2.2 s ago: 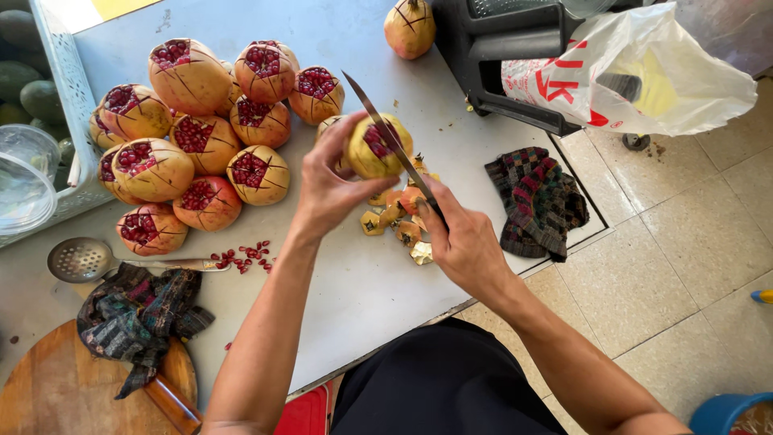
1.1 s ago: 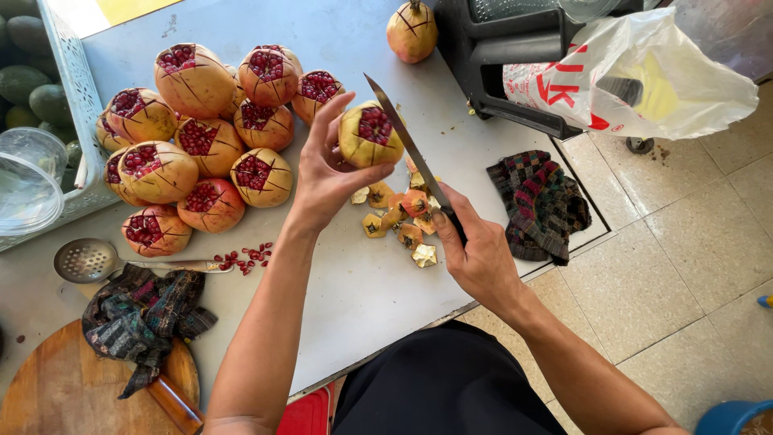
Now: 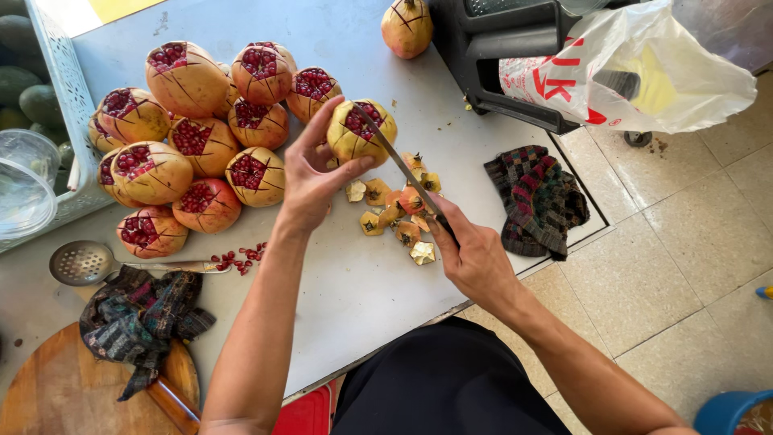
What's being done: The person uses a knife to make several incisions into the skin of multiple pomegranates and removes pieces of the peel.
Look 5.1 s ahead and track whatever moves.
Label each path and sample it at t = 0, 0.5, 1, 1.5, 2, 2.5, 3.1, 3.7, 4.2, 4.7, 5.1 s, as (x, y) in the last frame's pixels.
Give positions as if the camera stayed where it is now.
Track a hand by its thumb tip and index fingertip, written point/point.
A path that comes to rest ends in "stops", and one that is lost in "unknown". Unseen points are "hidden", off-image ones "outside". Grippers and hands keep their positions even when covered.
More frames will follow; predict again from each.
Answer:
black-handled knife: (408, 175) (400, 154) (406, 182) (427, 174) (415, 161) (405, 164) (394, 149) (401, 171) (431, 179) (416, 164) (418, 167)
yellow-green pomegranate: (361, 134) (379, 146) (345, 122) (329, 112) (363, 139) (377, 148) (385, 153) (351, 122) (319, 104) (355, 135) (371, 144)
left hand: (370, 163)/(341, 97) (386, 176)/(360, 109) (344, 144)/(319, 90) (303, 126)/(316, 94) (374, 171)/(352, 105) (385, 180)/(362, 110) (387, 179)/(366, 114) (354, 140)/(334, 89) (299, 113)/(309, 85) (368, 157)/(341, 100) (388, 178)/(361, 104)
right hand: (427, 223)/(426, 186) (424, 208)/(423, 171) (434, 236)/(432, 200) (446, 228)/(447, 192) (433, 218)/(435, 182) (427, 221)/(425, 185) (418, 209)/(419, 170) (426, 227)/(426, 190) (450, 234)/(451, 199) (433, 221)/(434, 187) (434, 221)/(435, 187)

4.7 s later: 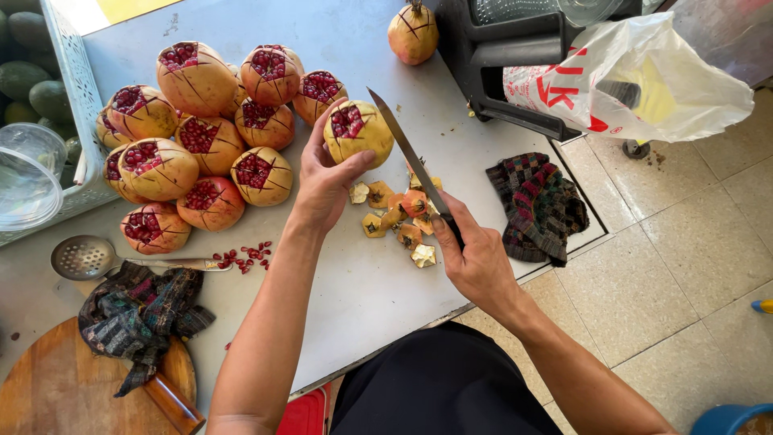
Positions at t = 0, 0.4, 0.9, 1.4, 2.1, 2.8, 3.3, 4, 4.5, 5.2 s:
black-handled knife: (418, 166) (420, 168) (419, 167) (425, 167) (392, 163) (388, 148) (397, 170) (406, 182) (438, 176) (416, 174)
yellow-green pomegranate: (359, 135) (374, 145) (368, 136) (359, 138) (370, 149) (378, 154) (365, 143) (343, 117) (297, 108) (290, 127)
left hand: (371, 158)/(346, 101) (390, 179)/(365, 105) (380, 170)/(348, 95) (385, 172)/(349, 103) (382, 178)/(358, 119) (393, 182)/(363, 120) (385, 172)/(354, 112) (338, 129)/(322, 92) (300, 118)/(269, 84) (316, 137)/(268, 107)
right hand: (434, 223)/(435, 188) (435, 222)/(436, 189) (435, 222)/(436, 188) (435, 218)/(436, 189) (413, 219)/(412, 185) (413, 209)/(412, 175) (418, 220)/(417, 185) (432, 234)/(432, 199) (451, 226)/(452, 196) (430, 218)/(431, 192)

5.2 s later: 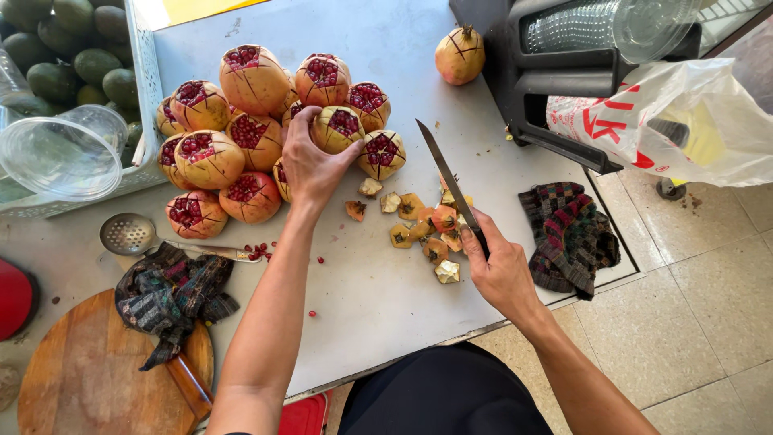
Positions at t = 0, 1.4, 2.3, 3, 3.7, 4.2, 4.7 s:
black-handled knife: (454, 188) (523, 179) (500, 214) (493, 198) (471, 202) (497, 138) (480, 144)
yellow-orange pomegranate: (460, 57) (471, 55) (407, 133) (413, 138) (411, 145) (440, 189) (403, 195)
pomegranate crown peel piece: hidden (479, 11) (454, 113) (457, 114) (468, 112) (502, 177) (472, 188)
left hand: (361, 142)/(319, 109) (487, 78)/(452, 41) (384, 113)/(392, 100) (388, 126)/(388, 108) (396, 140)/(384, 121) (414, 173)/(434, 159) (368, 176)/(410, 162)
right hand: (463, 233)/(467, 208) (522, 212)/(526, 199) (521, 243)/(509, 219) (521, 245)/(513, 223) (494, 255)/(492, 227) (470, 204)/(490, 169) (469, 183)/(459, 177)

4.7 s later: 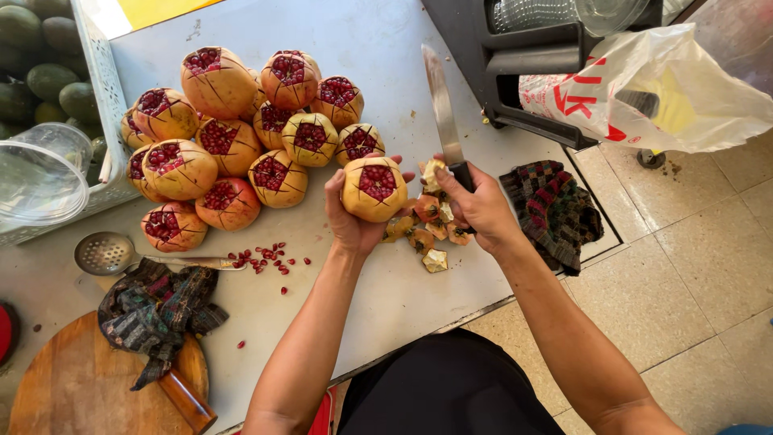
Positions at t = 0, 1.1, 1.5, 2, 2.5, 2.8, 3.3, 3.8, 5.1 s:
black-handled knife: (448, 130) (433, 162) (423, 166) (424, 170) (428, 200) (443, 187) (423, 167) (425, 170) (430, 173)
yellow-orange pomegranate: (373, 188) (397, 145) (397, 145) (392, 141) (353, 111) (349, 121) (397, 140) (397, 141) (391, 136)
pomegranate crown peel piece: (434, 175) (450, 189) stops
left hand: (338, 172)/(380, 154) (412, 182)/(384, 113) (405, 180)/(380, 110) (401, 173)/(373, 108) (343, 124)/(333, 90) (347, 133)/(341, 94) (412, 176)/(380, 102) (411, 174)/(380, 103) (406, 171)/(378, 96)
right hand: (441, 171)/(432, 165) (448, 216)/(450, 188) (439, 225)/(440, 192) (440, 224)/(440, 190) (448, 250)/(450, 218) (457, 239)/(459, 206) (443, 227)/(443, 193) stops

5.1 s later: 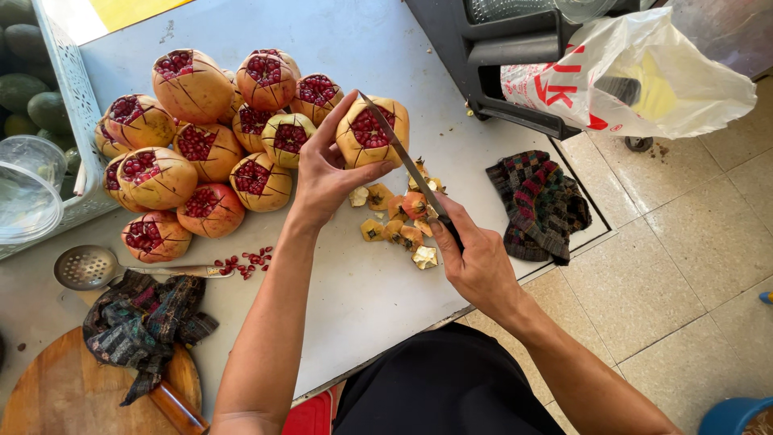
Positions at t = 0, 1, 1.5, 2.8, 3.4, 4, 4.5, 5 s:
black-handled knife: (413, 169) (417, 202) (430, 176) (414, 170) (426, 160) (423, 103) (437, 100) (403, 143)
yellow-orange pomegranate: (372, 134) (337, 115) (363, 127) (369, 132) (366, 134) (387, 146) (390, 150) (377, 138)
left hand: (389, 169)/(357, 93) (336, 130)/(316, 92) (379, 158)/(341, 92) (381, 175)/(347, 92) (386, 171)/(353, 98) (411, 183)/(380, 115) (402, 185)/(376, 116) (387, 165)/(355, 105)
right hand: (432, 227)/(433, 192) (438, 249)/(439, 213) (444, 230)/(446, 194) (432, 229)/(433, 194) (430, 217)/(431, 189) (420, 167)/(424, 163) (426, 167)/(426, 166) (419, 198)/(418, 182)

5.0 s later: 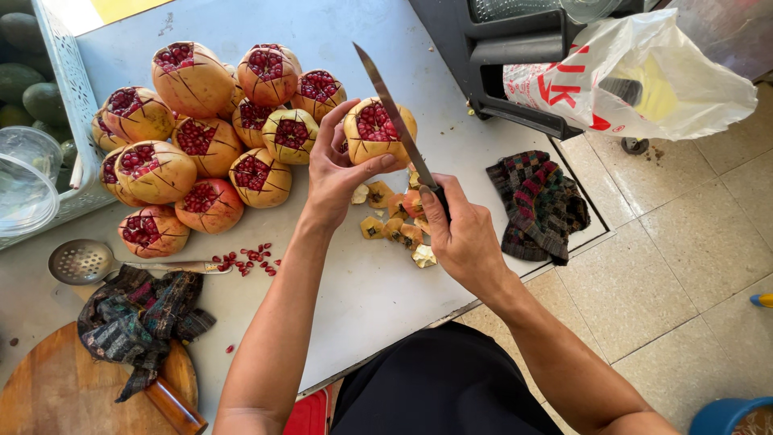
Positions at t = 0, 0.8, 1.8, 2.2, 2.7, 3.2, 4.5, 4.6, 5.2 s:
black-handled knife: (406, 139) (400, 138) (432, 169) (410, 165) (408, 157) (408, 178) (442, 173) (433, 171) (417, 174)
yellow-orange pomegranate: (379, 134) (381, 134) (362, 127) (377, 131) (383, 139) (358, 121) (282, 108) (250, 112) (218, 123)
left hand: (389, 161)/(357, 101) (387, 160)/(358, 101) (384, 165)/(347, 93) (385, 168)/(356, 98) (389, 173)/(364, 107) (362, 145)/(335, 90) (318, 138)/(253, 70) (290, 138)/(216, 74) (249, 134)/(180, 103)
right hand: (421, 195)/(420, 178) (421, 198)/(421, 160) (445, 225)/(448, 191) (430, 223)/(430, 186) (427, 215)/(428, 177) (427, 230)/(429, 191) (451, 222)/(455, 193) (444, 221)/(446, 192) (431, 216)/(433, 187)

